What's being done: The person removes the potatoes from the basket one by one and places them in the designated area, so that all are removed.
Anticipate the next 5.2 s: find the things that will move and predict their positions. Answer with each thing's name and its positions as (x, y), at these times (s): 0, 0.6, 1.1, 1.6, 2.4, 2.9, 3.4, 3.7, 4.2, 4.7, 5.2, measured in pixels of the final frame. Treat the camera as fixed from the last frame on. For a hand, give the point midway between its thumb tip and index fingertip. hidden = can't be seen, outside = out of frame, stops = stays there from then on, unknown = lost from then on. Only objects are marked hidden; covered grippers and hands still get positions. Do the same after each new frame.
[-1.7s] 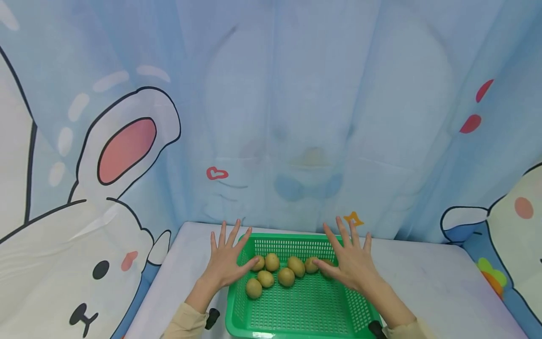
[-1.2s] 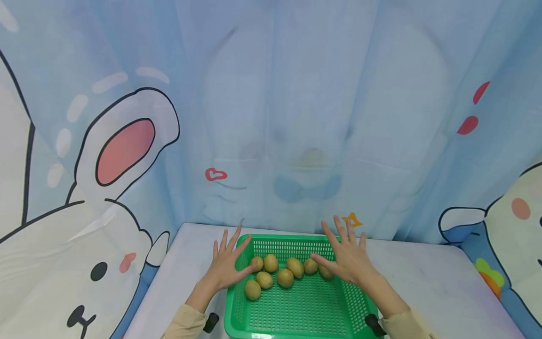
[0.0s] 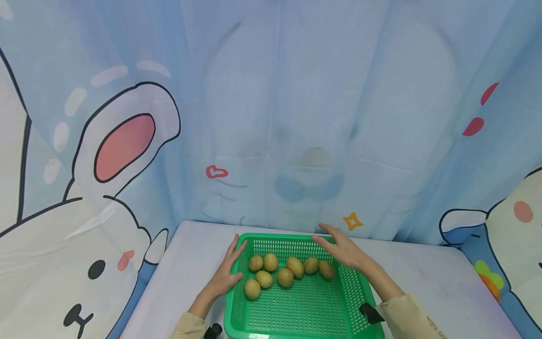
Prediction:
brownish oval potato: (327, 269) (327, 269) (327, 269) (327, 269) (328, 271) (331, 257) (361, 244) (377, 252) (384, 274) (384, 280) (376, 282)
right hand: (331, 228) (329, 239) (331, 251) (338, 257) (338, 262) (342, 249) (371, 237) (387, 245) (394, 265) (394, 271) (390, 258)

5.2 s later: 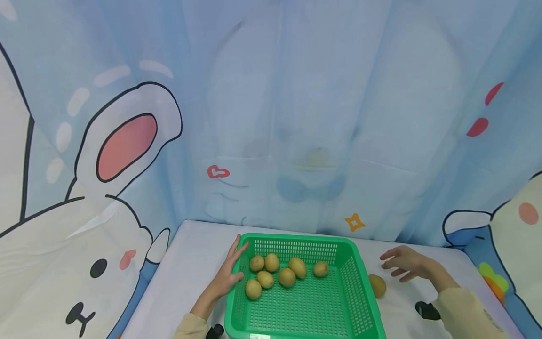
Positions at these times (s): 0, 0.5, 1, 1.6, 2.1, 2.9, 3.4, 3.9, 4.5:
small round potato: (321, 269) (321, 269) (321, 269) (321, 269) (321, 269) (315, 273) (318, 268) (336, 255) (357, 249)
right hand: (392, 260) (370, 242) (345, 236) (331, 249) (333, 256) (328, 264) (332, 258) (347, 246) (367, 241)

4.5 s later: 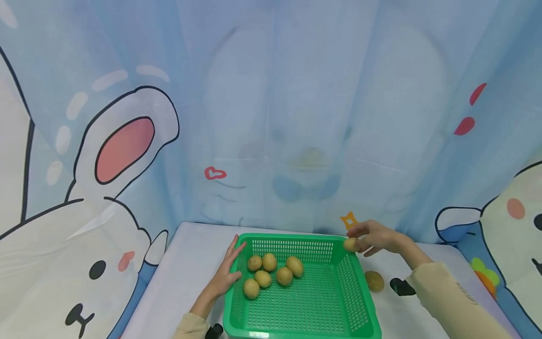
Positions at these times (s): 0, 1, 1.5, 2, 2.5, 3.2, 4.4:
small round potato: (351, 245) (388, 271) (391, 276) (391, 280) (398, 290) stops
right hand: (362, 238) (399, 263) (402, 269) (402, 273) (398, 257) (368, 237) (320, 248)

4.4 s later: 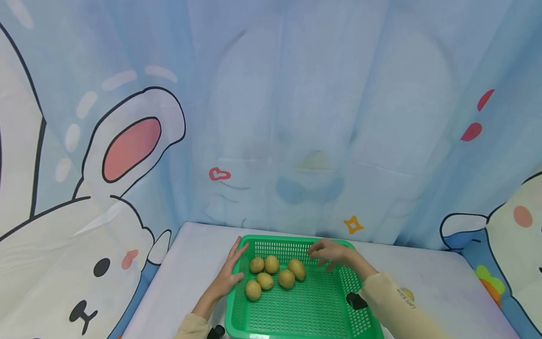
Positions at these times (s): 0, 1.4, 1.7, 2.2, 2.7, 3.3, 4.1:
long yellow potato: (297, 269) (294, 270) (295, 270) (307, 263) (324, 259) (361, 252) (422, 283)
right hand: (323, 252) (310, 263) (310, 262) (322, 255) (338, 250) (374, 244) (434, 275)

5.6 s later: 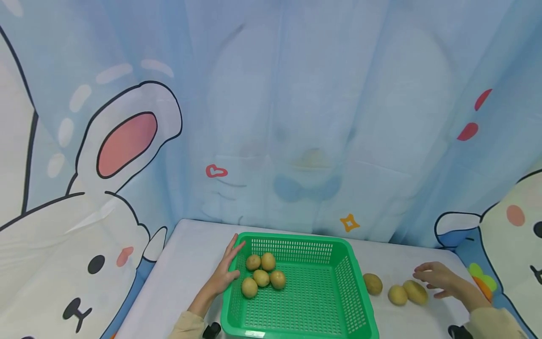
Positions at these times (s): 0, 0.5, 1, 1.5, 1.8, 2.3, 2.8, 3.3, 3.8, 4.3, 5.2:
round tan potato: (278, 280) (278, 280) (278, 280) (278, 280) (278, 280) (278, 280) (278, 281) (297, 273) (341, 249) (360, 246) (367, 261)

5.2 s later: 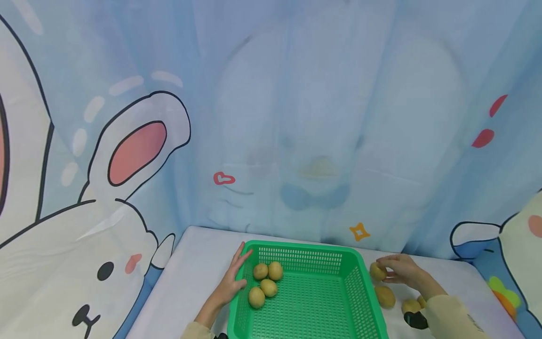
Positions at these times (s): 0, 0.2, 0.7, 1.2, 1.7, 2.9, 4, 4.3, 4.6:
small yellow potato: (275, 270) (275, 270) (275, 270) (275, 270) (275, 270) (275, 270) (275, 276) (276, 276) (288, 272)
right hand: (388, 261) (387, 264) (388, 262) (378, 245) (343, 234) (293, 257) (290, 269) (292, 269) (303, 264)

